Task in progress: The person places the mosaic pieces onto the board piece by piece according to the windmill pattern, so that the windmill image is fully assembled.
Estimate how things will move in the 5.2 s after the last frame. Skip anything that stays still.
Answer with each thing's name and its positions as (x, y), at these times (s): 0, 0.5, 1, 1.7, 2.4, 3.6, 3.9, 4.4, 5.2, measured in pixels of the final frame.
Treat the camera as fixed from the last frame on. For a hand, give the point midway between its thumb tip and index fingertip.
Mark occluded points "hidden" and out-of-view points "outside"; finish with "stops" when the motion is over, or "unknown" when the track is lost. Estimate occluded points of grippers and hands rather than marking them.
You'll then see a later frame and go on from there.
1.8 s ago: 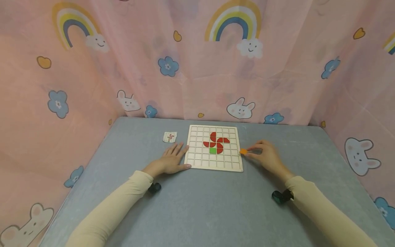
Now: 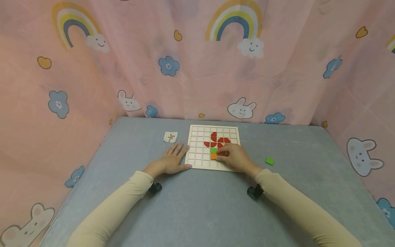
right hand: (221, 156) (221, 157) (221, 157) (221, 157) (221, 157) (268, 154) (276, 157) (275, 161) (275, 161)

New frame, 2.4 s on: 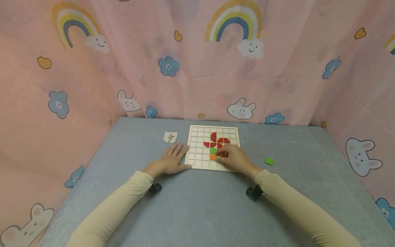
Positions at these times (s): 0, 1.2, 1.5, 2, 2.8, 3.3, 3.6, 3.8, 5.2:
right hand: (221, 157) (267, 155) (275, 158) stops

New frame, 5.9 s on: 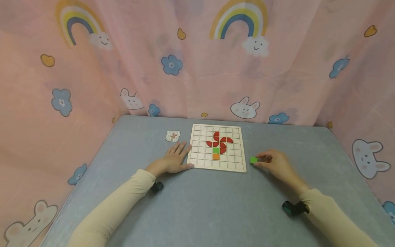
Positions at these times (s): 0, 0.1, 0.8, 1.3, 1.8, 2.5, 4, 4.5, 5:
green square mosaic tile: (254, 160) (250, 160) (226, 159) (218, 162) stops
right hand: (260, 160) (256, 160) (233, 160) (224, 162) stops

